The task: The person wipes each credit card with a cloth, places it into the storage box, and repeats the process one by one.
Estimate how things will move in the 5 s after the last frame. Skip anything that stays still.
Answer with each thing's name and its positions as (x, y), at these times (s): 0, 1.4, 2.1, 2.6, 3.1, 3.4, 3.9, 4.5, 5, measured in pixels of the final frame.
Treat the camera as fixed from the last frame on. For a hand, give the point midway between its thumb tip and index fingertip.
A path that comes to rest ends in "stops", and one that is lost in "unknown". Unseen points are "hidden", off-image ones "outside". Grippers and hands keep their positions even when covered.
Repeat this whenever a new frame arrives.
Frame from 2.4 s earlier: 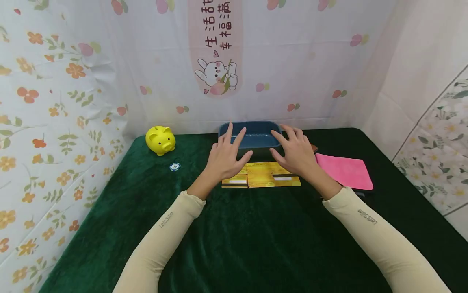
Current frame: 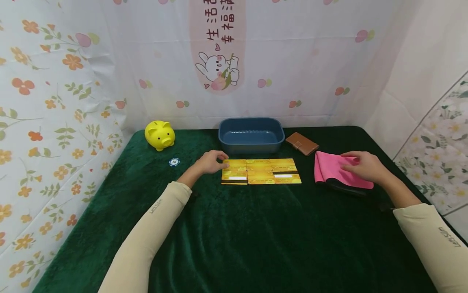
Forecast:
gold credit card: (235, 164) (235, 164) (234, 165) (234, 164) (233, 163) (233, 163) (234, 163) (233, 156) (243, 156)
pink cloth: (342, 170) (342, 171) (342, 170) (342, 170) (343, 169) (342, 171) (335, 174) (321, 173) (303, 177)
left hand: (231, 162) (229, 164) (230, 165) (229, 165) (227, 164) (228, 162) (228, 162) (229, 156) (238, 154)
right hand: (343, 162) (344, 161) (341, 163) (339, 163) (341, 158) (342, 157) (335, 158) (327, 155) (311, 156)

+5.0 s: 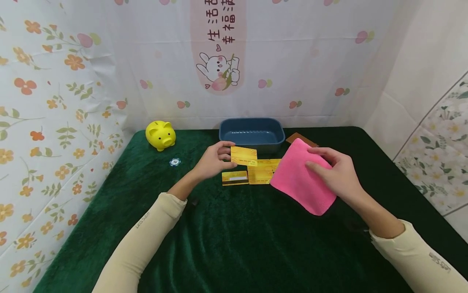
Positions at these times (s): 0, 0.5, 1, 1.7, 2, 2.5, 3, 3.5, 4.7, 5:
gold credit card: (244, 156) (251, 151) (262, 155) (268, 159) (270, 160) (267, 159) (269, 157) (270, 157) (266, 154) (265, 155)
pink cloth: (303, 177) (298, 172) (295, 172) (295, 180) (295, 181) (294, 187) (292, 185) (293, 183) (299, 180) (298, 181)
left hand: (238, 154) (243, 151) (255, 154) (262, 159) (263, 160) (261, 159) (261, 158) (263, 158) (258, 155) (258, 156)
right hand: (311, 156) (307, 150) (300, 152) (292, 156) (290, 159) (284, 163) (288, 157) (286, 155) (297, 150) (296, 151)

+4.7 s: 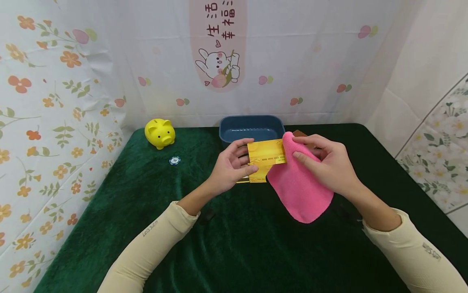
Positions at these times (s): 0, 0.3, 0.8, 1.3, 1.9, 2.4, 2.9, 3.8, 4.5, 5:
pink cloth: (301, 179) (300, 180) (301, 179) (301, 177) (301, 185) (300, 182) (303, 181) (303, 177) (300, 177) (313, 190)
right hand: (298, 148) (298, 150) (302, 148) (296, 149) (289, 162) (293, 158) (296, 156) (297, 153) (300, 151) (313, 158)

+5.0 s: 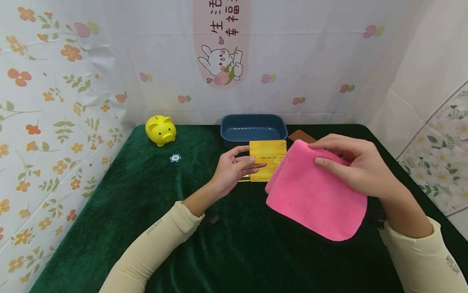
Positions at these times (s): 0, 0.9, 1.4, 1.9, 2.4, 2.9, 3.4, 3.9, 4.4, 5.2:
pink cloth: (317, 190) (297, 183) (294, 183) (293, 181) (291, 185) (294, 192) (305, 192) (313, 188) stops
left hand: (257, 153) (263, 157) (265, 160) (266, 160) (264, 158) (263, 156) (261, 157) (258, 157) (256, 157) (255, 150)
right hand: (317, 158) (292, 155) (285, 155) (280, 155) (276, 162) (276, 171) (293, 170) (302, 165) (305, 159) (304, 163)

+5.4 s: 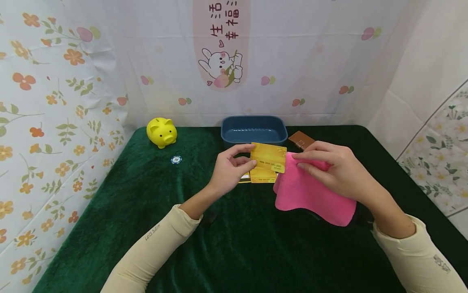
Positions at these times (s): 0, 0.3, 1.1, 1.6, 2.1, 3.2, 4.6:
pink cloth: (312, 189) (308, 189) (301, 191) (296, 192) (299, 192) (314, 186) (314, 195)
left hand: (258, 155) (263, 157) (267, 158) (273, 165) (267, 160) (259, 156) (260, 157)
right hand: (302, 165) (297, 166) (288, 167) (284, 168) (287, 168) (305, 160) (305, 167)

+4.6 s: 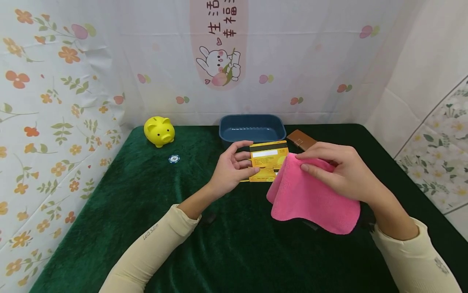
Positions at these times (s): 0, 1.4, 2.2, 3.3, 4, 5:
gold credit card: (269, 155) (272, 165) (263, 164) (273, 157) (272, 159) (268, 168)
pink cloth: (313, 194) (302, 190) (294, 189) (296, 196) (306, 198) (318, 187)
left hand: (258, 156) (265, 164) (267, 164) (264, 158) (259, 158) (255, 163)
right hand: (303, 166) (291, 157) (279, 161) (276, 174) (291, 176) (302, 165)

